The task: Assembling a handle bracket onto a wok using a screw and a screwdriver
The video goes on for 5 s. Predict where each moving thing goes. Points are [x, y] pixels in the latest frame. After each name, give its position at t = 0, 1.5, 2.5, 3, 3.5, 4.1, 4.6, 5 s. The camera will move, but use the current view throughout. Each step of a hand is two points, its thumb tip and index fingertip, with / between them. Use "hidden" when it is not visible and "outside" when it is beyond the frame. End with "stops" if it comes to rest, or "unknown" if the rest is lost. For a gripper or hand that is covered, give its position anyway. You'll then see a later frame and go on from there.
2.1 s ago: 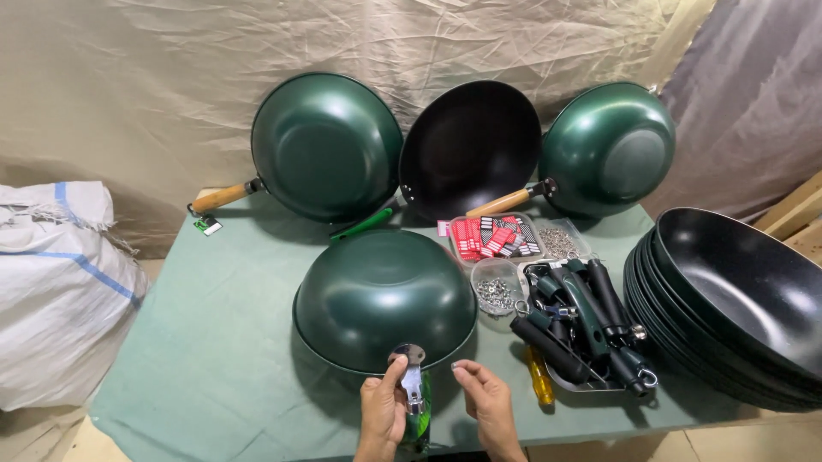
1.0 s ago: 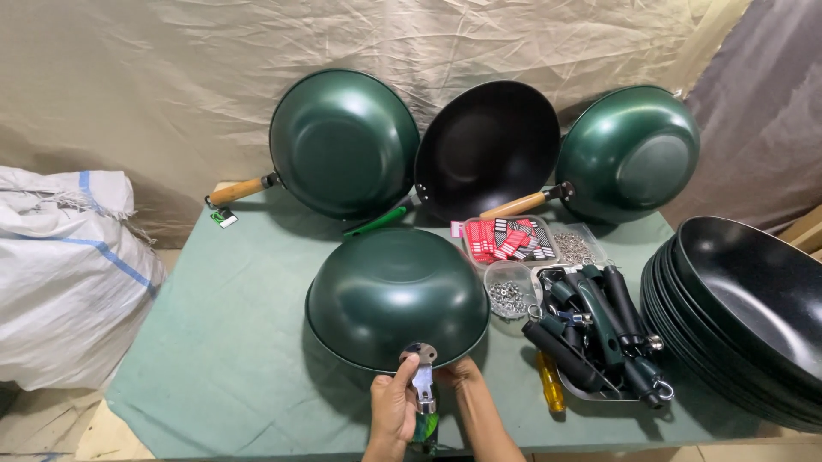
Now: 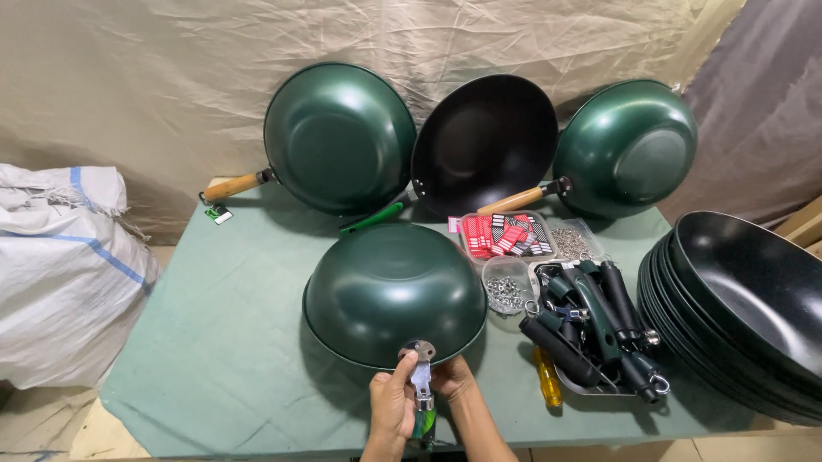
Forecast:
right hand: [424, 349]/[422, 347] [418, 351]/[412, 342] [417, 347]/[412, 340] [421, 339]/[413, 341] [427, 342]/[408, 345] [411, 351]/[408, 333] [414, 342]/[415, 340] [412, 343]/[420, 340]

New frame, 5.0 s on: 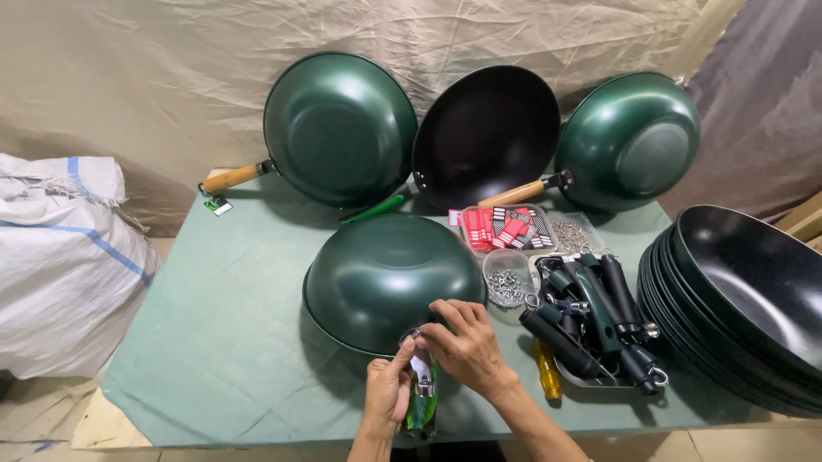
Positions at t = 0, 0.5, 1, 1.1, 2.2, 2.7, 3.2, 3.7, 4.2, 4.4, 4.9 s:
black cylindrical handle: [559, 344] [559, 344] [559, 344] [559, 344] [559, 344] [559, 344] [456, 393] [505, 361] [610, 296] [608, 294] [608, 302]
right hand: [419, 333]/[426, 331] [428, 332]/[415, 328] [418, 337]/[434, 334] [421, 335]/[422, 328] [418, 333]/[424, 333] [423, 334]/[420, 332] [460, 362]/[468, 348] [497, 375]/[499, 353] [607, 303]/[610, 290] [596, 305]/[603, 291] [425, 336]/[417, 330]

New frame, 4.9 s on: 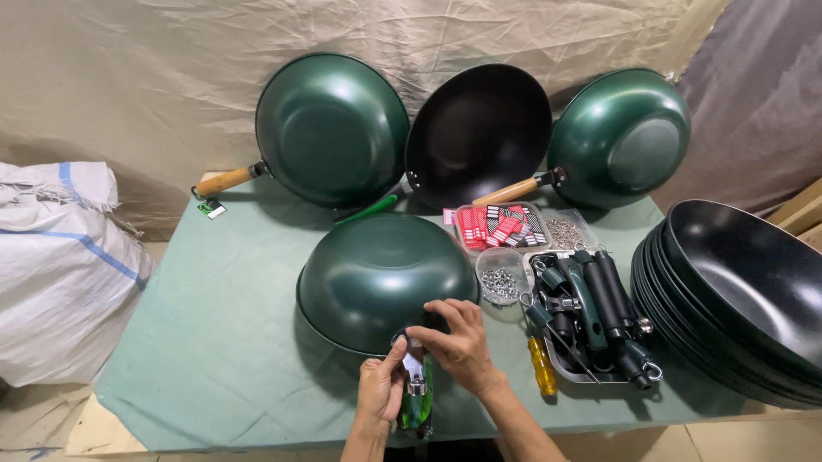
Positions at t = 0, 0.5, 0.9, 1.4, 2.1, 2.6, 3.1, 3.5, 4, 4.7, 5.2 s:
left hand: [403, 342]/[410, 346] [405, 342]/[412, 350] [407, 344]/[411, 354] [404, 348]/[409, 354] [400, 348]/[404, 353] [401, 348]/[406, 351] [402, 347]/[406, 356] [402, 352]/[409, 365] [398, 363]/[404, 363] [381, 379]/[383, 398] [448, 321]/[451, 324]
right hand: [418, 335]/[410, 329] [412, 337]/[413, 333] [413, 335]/[412, 334] [410, 340]/[410, 336] [403, 339]/[408, 342] [406, 339]/[409, 334] [409, 340]/[409, 337] [452, 347]/[451, 348] [450, 350]/[455, 345] [456, 354]/[453, 352] [491, 335]/[484, 329]

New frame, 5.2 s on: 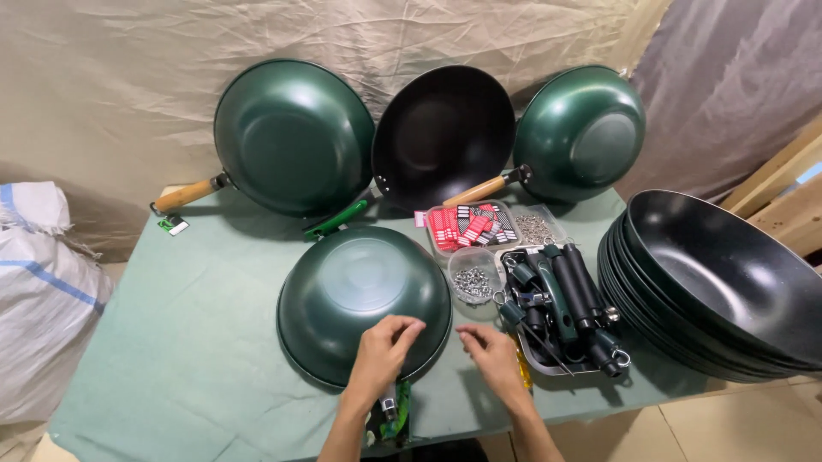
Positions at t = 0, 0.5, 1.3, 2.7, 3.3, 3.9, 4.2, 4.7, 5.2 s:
green handle cap with eye bolt: [511, 313] [511, 313] [511, 313] [511, 313] [511, 313] [511, 313] [511, 313] [511, 313] [491, 368]
left hand: [419, 327]/[422, 328] [472, 268]/[470, 270] [459, 268]/[452, 264] [462, 268]/[459, 269] [454, 270]/[449, 269] [452, 273]/[446, 270] [459, 275]/[457, 269] [464, 354]/[473, 348] [490, 383]/[495, 368]
right hand: [464, 336]/[457, 330] [486, 269]/[484, 274] [473, 268]/[473, 275] [470, 270]/[466, 269] [471, 273]/[465, 268] [466, 267]/[467, 271] [467, 263]/[465, 268] [476, 300]/[475, 296] [490, 299]/[491, 295]

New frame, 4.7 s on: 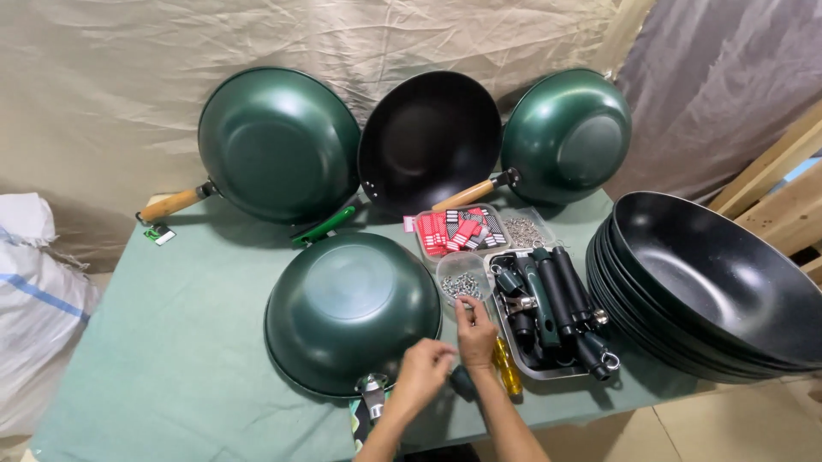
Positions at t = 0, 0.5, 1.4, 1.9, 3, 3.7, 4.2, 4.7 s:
green handle cap with eye bolt: [462, 381] [473, 371] [505, 355] [593, 305] [580, 303] stops
left hand: [447, 358]/[456, 351] [475, 386]/[479, 370] [501, 371]/[514, 352] [587, 317]/[606, 306] [436, 356]/[443, 345] [338, 408]/[338, 401] [357, 405]/[355, 395] [371, 377]/[345, 377]
right hand: [459, 304]/[458, 299] [473, 301]/[474, 297] [565, 326]/[562, 321] [633, 337]/[628, 334] [457, 350]/[457, 351] [423, 366]/[421, 370] [420, 359]/[418, 362] [423, 357]/[419, 356]

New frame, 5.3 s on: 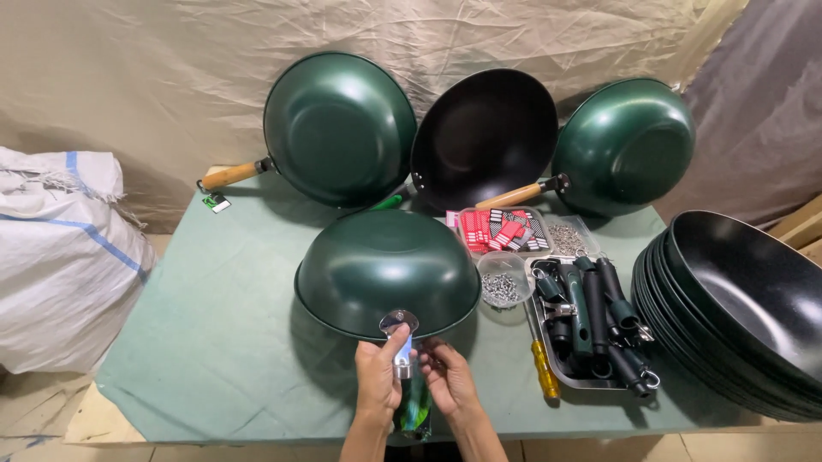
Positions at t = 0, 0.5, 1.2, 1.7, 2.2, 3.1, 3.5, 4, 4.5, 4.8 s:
right hand: [431, 345]/[430, 342] [417, 336]/[404, 317] [420, 334]/[410, 320] [466, 366]/[457, 350] [417, 336]/[413, 323] [433, 346]/[430, 341] [448, 363]/[434, 348] [455, 351]/[444, 347] [425, 343]/[425, 320] [419, 338]/[417, 327]

